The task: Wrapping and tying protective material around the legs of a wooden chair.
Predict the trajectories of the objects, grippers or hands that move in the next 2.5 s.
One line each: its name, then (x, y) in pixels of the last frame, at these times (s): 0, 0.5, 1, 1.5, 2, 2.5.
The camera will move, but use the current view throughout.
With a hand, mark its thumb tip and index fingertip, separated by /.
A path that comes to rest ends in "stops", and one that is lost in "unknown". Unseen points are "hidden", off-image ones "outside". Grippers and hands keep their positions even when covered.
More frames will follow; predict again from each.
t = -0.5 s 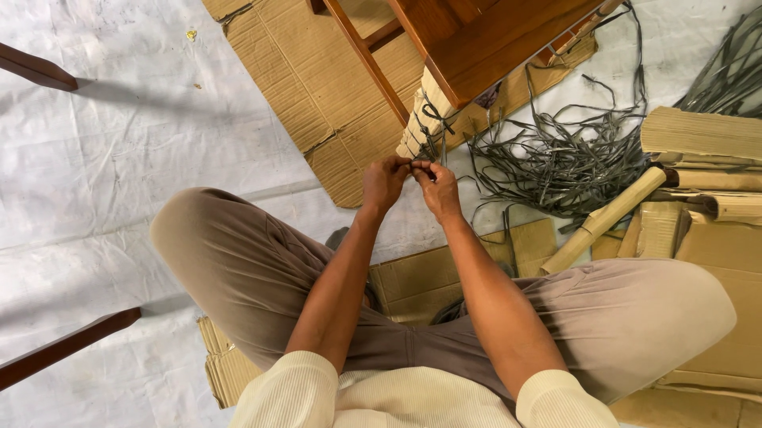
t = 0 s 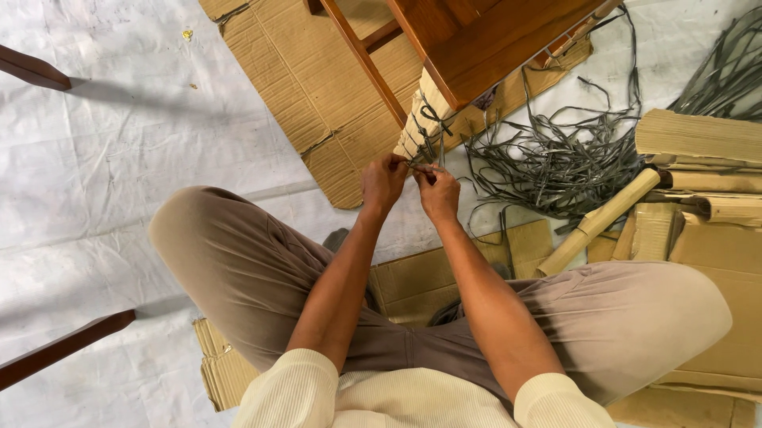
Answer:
left hand: (405, 161)/(402, 160) (397, 153)/(397, 153) (402, 152)/(403, 151) (407, 154)/(407, 150) (412, 176)/(414, 173) (421, 196)/(423, 193)
right hand: (416, 170)/(418, 169) (422, 169)/(430, 172) (419, 173)/(425, 175) (422, 179)/(425, 180) (444, 187)/(447, 186) (471, 172)/(477, 165)

